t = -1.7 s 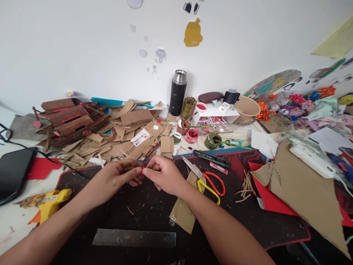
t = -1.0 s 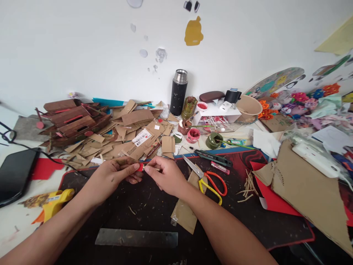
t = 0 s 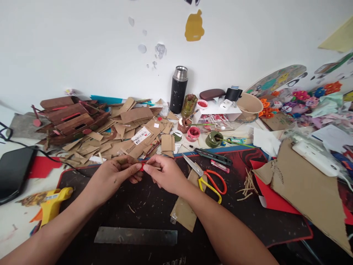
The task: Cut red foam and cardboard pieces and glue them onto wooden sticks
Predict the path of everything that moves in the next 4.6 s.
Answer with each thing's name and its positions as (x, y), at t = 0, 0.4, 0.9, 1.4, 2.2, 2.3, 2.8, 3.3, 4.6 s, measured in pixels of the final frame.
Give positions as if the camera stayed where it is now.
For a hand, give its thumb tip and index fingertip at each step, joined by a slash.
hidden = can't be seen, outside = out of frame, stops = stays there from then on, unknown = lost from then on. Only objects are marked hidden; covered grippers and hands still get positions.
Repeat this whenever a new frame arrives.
small red foam piece: (142, 168) (141, 167) (140, 168) (141, 168) (140, 169) (140, 169) (141, 170) (141, 170) (73, 149)
left hand: (146, 164)/(141, 172) (147, 167)/(145, 169) (143, 167)/(141, 178) (145, 168)/(137, 182) (143, 166)/(136, 181) (141, 165)/(136, 181) (142, 167)/(137, 182) (142, 167)/(136, 177) (75, 149)/(71, 151)

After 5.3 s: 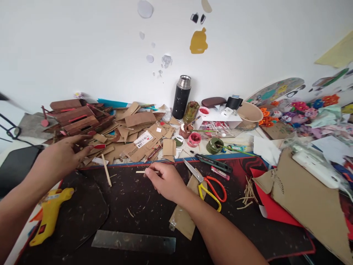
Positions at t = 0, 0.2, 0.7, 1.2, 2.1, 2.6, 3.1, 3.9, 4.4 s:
short wooden stick: (141, 172) (139, 173) (142, 176) (142, 179) stops
small brown cardboard piece: hidden hidden hidden hidden hidden hidden hidden (152, 149) (143, 149)
right hand: (144, 170)/(146, 178) (143, 172)/(143, 178) (141, 177)/(141, 178) (148, 167)/(147, 170) (154, 159)/(153, 164) (148, 167)/(146, 172) (144, 173)/(142, 174) (141, 178)/(140, 179) (141, 176)/(140, 178)

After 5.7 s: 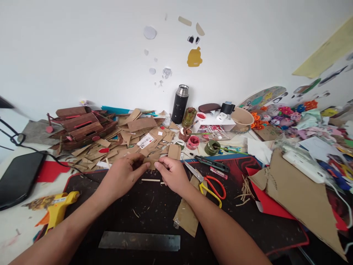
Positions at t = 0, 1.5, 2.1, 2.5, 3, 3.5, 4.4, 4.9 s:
small brown cardboard piece: (153, 160) (138, 156) (144, 160) (149, 164) (134, 151) (122, 142) (127, 142) (127, 142)
scissors with red and yellow handles: (205, 184) (205, 184) (206, 185) (178, 183) (150, 173) (149, 174) (150, 178) (152, 177)
right hand: (155, 163)/(156, 168) (212, 193)/(206, 182) (212, 194)/(207, 186) (172, 194)/(177, 191) (145, 175)/(145, 170) (150, 170)/(135, 172) (148, 182)/(130, 177) (140, 172)/(137, 177)

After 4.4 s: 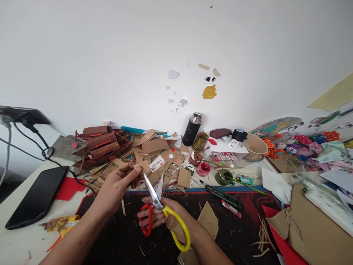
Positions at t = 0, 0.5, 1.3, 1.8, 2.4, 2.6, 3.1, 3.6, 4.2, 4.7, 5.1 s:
small brown cardboard piece: (142, 168) (143, 169) (150, 181) (149, 180) (151, 180) (151, 179) (151, 179) (151, 179) (151, 179) (151, 180) (149, 182)
left hand: (142, 167)/(139, 175) (144, 168)/(139, 174) (157, 179)/(147, 179) (157, 181)/(147, 179) (160, 179)/(149, 179) (160, 181)/(147, 177) (158, 181)/(147, 180) (158, 180)/(146, 177) (157, 179)/(147, 179) (159, 182)/(147, 180) (156, 184)/(147, 185)
right hand: (162, 219)/(141, 205) (153, 204)/(147, 205) (146, 208)/(146, 210) (145, 209)/(146, 210) (142, 209)/(146, 210) (141, 210)/(146, 211) (143, 209)/(147, 212) (148, 206)/(148, 212) (150, 206)/(151, 215) (148, 207)/(149, 215) (146, 209)/(147, 218)

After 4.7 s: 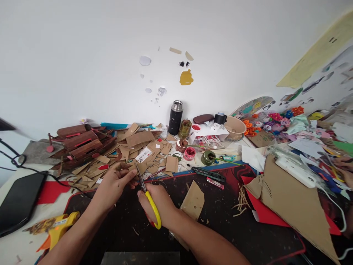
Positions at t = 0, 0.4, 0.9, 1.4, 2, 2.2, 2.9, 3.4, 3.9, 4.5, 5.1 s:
small brown cardboard piece: (136, 169) (134, 171) (132, 173) (131, 175) (131, 175) (130, 175) (126, 175) (126, 176) (125, 175) (129, 173) (133, 179)
scissors with red and yellow handles: (147, 195) (146, 197) (145, 198) (144, 204) (145, 203) (145, 203) (144, 205) (143, 206) (137, 209) (140, 208) (144, 202)
left hand: (143, 169)/(133, 170) (141, 172)/(133, 175) (141, 176)/(132, 176) (140, 178)/(130, 181) (140, 180)/(131, 180) (139, 178)/(130, 180) (134, 176)/(125, 182) (132, 177)/(122, 185) (133, 175)/(121, 184) (136, 177)/(127, 179) (140, 182)/(130, 185)
right hand: (138, 194)/(139, 201) (137, 196)/(138, 204) (136, 199)/(138, 206) (130, 207)/(133, 211) (135, 202)/(142, 210) (135, 202)/(142, 210) (134, 204)/(142, 211) (131, 207)/(139, 216) (117, 228)/(127, 214) (127, 232)/(124, 210) (128, 198)/(132, 206)

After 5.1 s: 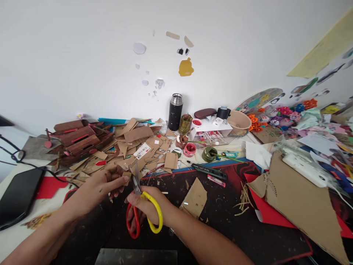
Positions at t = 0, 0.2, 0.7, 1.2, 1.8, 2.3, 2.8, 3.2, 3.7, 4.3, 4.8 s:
small brown cardboard piece: (129, 177) (129, 180) (130, 182) (128, 182) (121, 174) (116, 166) hidden hidden hidden hidden hidden
small cardboard cutout: hidden hidden hidden hidden (138, 181) (138, 181) (138, 181) (136, 173) (142, 173) (145, 174) (141, 177)
scissors with red and yellow handles: (140, 200) (140, 201) (140, 201) (140, 202) (142, 200) (148, 193) (158, 182) (157, 182) (157, 181) stops
left hand: (135, 179)/(126, 182) (137, 182)/(127, 185) (136, 183)/(129, 187) (135, 184)/(125, 189) (128, 175)/(120, 181) (117, 166)/(117, 156) (137, 182)/(140, 184) (139, 173)/(135, 177) (148, 174)/(142, 177) (147, 172)/(143, 180) (142, 174)/(141, 185)

